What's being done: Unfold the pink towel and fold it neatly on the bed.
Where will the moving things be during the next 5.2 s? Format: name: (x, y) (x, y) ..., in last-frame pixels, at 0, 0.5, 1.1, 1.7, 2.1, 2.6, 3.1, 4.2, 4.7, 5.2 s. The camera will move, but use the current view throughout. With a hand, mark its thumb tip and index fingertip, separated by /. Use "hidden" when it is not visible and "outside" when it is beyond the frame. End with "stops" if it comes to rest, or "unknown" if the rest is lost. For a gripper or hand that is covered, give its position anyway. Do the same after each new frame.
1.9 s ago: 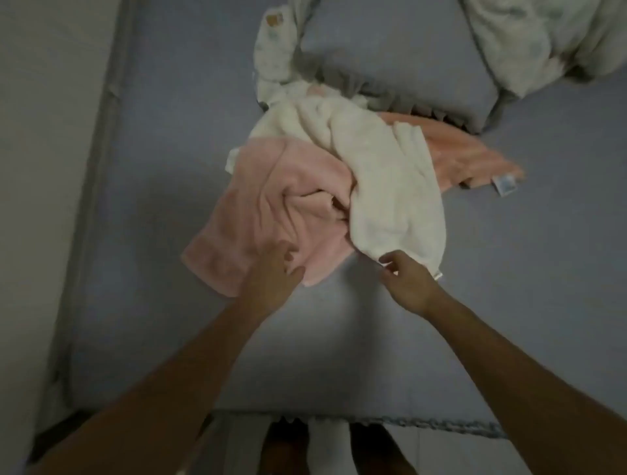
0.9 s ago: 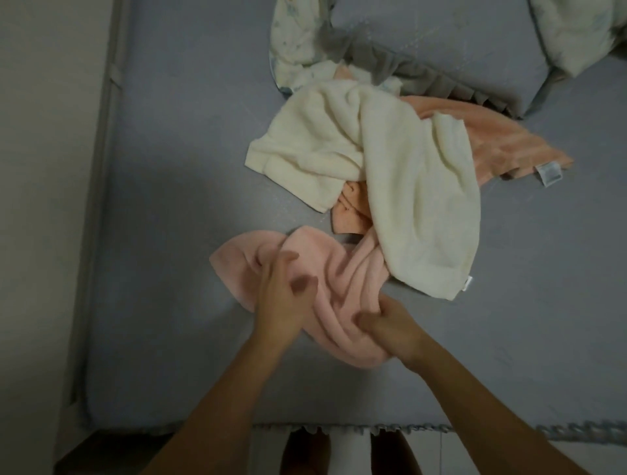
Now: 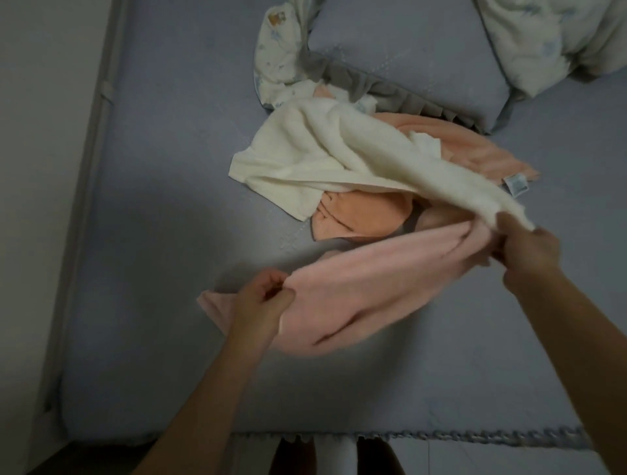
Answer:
pink towel: (362, 289) (337, 341) (324, 357) (291, 329) (273, 328) (261, 323) (274, 333) (287, 312) (290, 344) (276, 325)
white towel: (362, 157) (376, 183) stops
left hand: (293, 295)/(294, 290) (314, 406)/(323, 385) (289, 319)/(268, 288) (267, 320)/(262, 310) (166, 339)/(159, 328) (259, 310)/(252, 304) (276, 298)/(267, 292) (342, 395)/(339, 366) (247, 474)/(259, 456) (180, 351)/(186, 355)
right hand: (495, 218)/(499, 217) (397, 288)/(410, 290) (351, 326)/(377, 303) (342, 341)/(344, 311) (342, 337)/(344, 317) (283, 321)/(305, 315) (335, 378)/(338, 380) (380, 387)/(378, 384) (407, 403)/(407, 402) (356, 295)/(358, 302)

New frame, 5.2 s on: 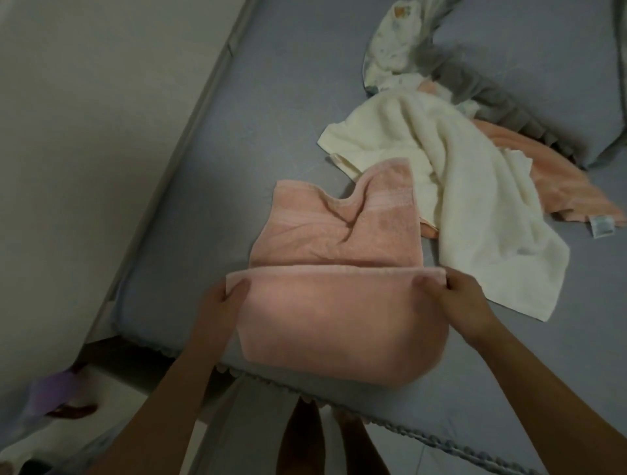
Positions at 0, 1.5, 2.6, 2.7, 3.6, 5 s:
pink towel: (340, 279) (336, 249) (339, 272) (340, 276) (339, 303) (305, 271)
left hand: (245, 278)/(248, 284) (255, 277)/(244, 277) (265, 354)/(270, 366) (255, 357)/(260, 371) (243, 260)/(249, 250) (222, 253)/(224, 260)
right hand: (419, 277)/(418, 284) (412, 291)/(418, 294) (426, 319)/(428, 315) (439, 324)/(440, 330) (431, 236)/(430, 239) (368, 180)/(366, 184)

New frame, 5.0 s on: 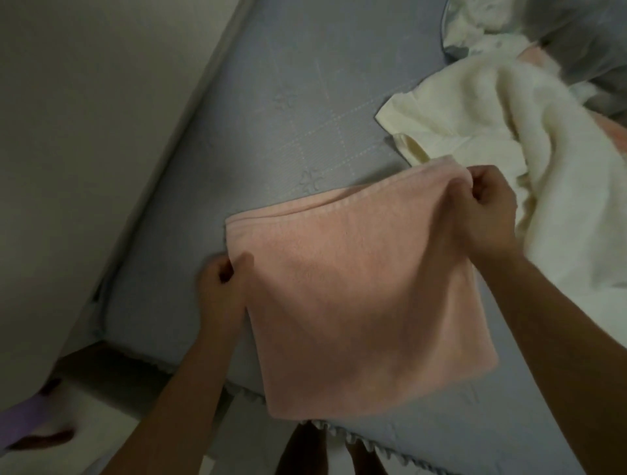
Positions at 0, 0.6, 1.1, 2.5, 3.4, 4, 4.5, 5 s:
pink towel: (361, 294) (349, 292) (363, 302) (358, 309) (358, 301) (353, 295) (355, 296) (359, 302)
left hand: (246, 257)/(249, 266) (261, 335)/(258, 340) (274, 406)/(278, 410) (226, 252)/(216, 247) (224, 219)/(222, 217) (297, 284)/(284, 248) (330, 332)/(314, 298) (328, 417)/(330, 373)
right hand: (459, 181)/(456, 185) (464, 315)/(470, 310) (501, 377)/(512, 390) (445, 183)/(447, 183) (433, 190)/(436, 190) (384, 261)/(391, 222) (420, 319)/(424, 280) (469, 394)/(457, 356)

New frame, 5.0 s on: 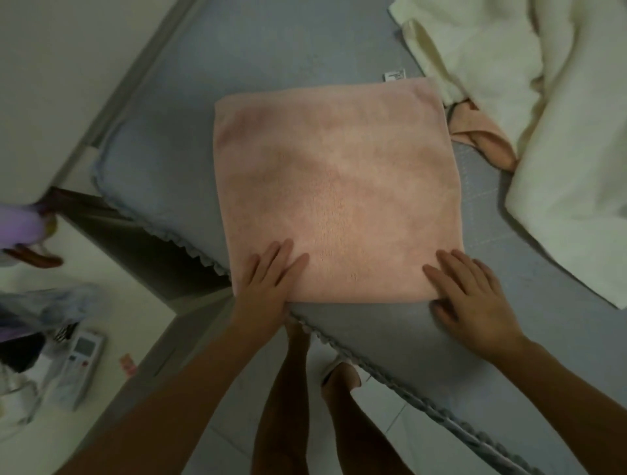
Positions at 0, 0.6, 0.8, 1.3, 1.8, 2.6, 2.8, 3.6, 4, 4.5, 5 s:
pink towel: (339, 194) (331, 238) (329, 210) (327, 201) (331, 209) (330, 199) (332, 189) (331, 254) (318, 240) (317, 225) (316, 213)
left hand: (288, 301)/(298, 260) (202, 304)/(201, 298) (202, 175)/(200, 176) (219, 147)/(218, 148) (274, 198)/(271, 167) (282, 171)/(265, 175) (274, 209)/(265, 221) (286, 352)/(276, 343) (259, 254)/(267, 257) (273, 195)/(262, 201) (287, 186)/(279, 188)
right hand: (435, 303)/(431, 268) (477, 309)/(475, 313) (465, 169)/(463, 172) (442, 171)/(448, 181) (303, 213)/(315, 174) (415, 192)/(426, 195) (412, 124)/(415, 124) (391, 345)/(418, 320) (388, 248)/(390, 251) (355, 182)/(361, 187) (343, 174)/(344, 165)

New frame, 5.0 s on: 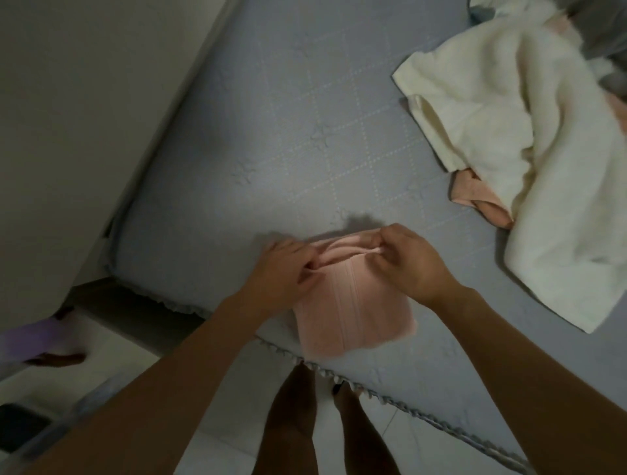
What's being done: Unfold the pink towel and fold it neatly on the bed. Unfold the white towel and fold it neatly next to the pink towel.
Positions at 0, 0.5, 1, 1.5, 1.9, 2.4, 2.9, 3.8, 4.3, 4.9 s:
pink towel: (351, 296) (347, 291) (333, 282) (294, 178) stops
white towel: (539, 152) (539, 152) (539, 152) (539, 152) (539, 152) (534, 169) (487, 226) (476, 281) (484, 288) (495, 300)
orange towel: (480, 196) (480, 196) (480, 196) (480, 196) (480, 196) (480, 196) (480, 196) (480, 196) (575, 161) (611, 196)
left hand: (322, 272)/(311, 271) (307, 246)/(305, 249) (280, 239)/(283, 252) (309, 210)/(313, 187) (368, 247)/(381, 216) (515, 247)/(501, 237) (487, 325)/(474, 313) (460, 354)/(447, 375) (491, 293)/(483, 253) (554, 271)/(551, 275)
right hand: (372, 256)/(372, 248) (371, 232)/(377, 216) (372, 260)/(372, 257) (340, 208)/(337, 204) (436, 291)/(440, 280) (565, 286)/(555, 287) (608, 270)/(621, 258) (606, 324)/(606, 320) (572, 352)/(568, 357) outside/(620, 307)

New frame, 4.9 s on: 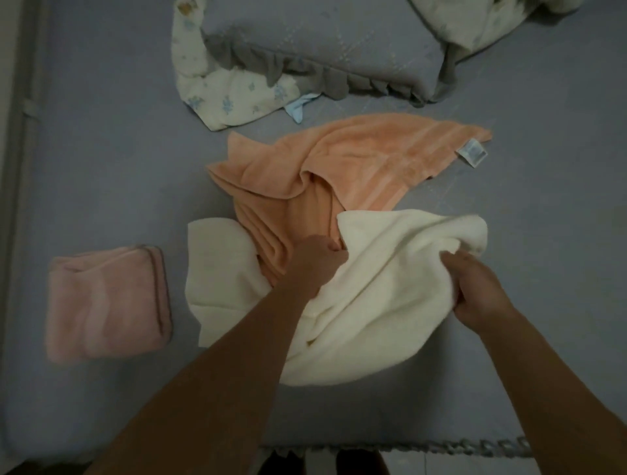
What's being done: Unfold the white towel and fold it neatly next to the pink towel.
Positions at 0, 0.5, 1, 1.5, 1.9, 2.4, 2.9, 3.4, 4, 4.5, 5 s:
white towel: (358, 294) (286, 297) (284, 297) (304, 292) (294, 282) (281, 303) (281, 327) (252, 315) (254, 325) (259, 341) (265, 321)
orange towel: (328, 176) (317, 169) (330, 175) (390, 175) (384, 181) stops
left hand: (349, 254)/(336, 262) (271, 309)/(261, 296) (289, 344)/(291, 314) (278, 290)/(277, 288) (265, 295)/(250, 283) (228, 294)/(236, 268) (162, 349)/(154, 360) (169, 277)/(165, 258) (180, 396)/(188, 358) (191, 436)/(213, 413) (255, 345)/(216, 300)
right hand: (439, 254)/(435, 247) (317, 298)/(303, 287) (330, 224)/(320, 175) (460, 197)/(477, 183) (286, 271)/(303, 264) (273, 311)/(264, 303) (343, 312)/(344, 294) (259, 351)/(290, 320) (290, 317)/(302, 319) (301, 372)/(320, 357) (277, 360)/(259, 358)

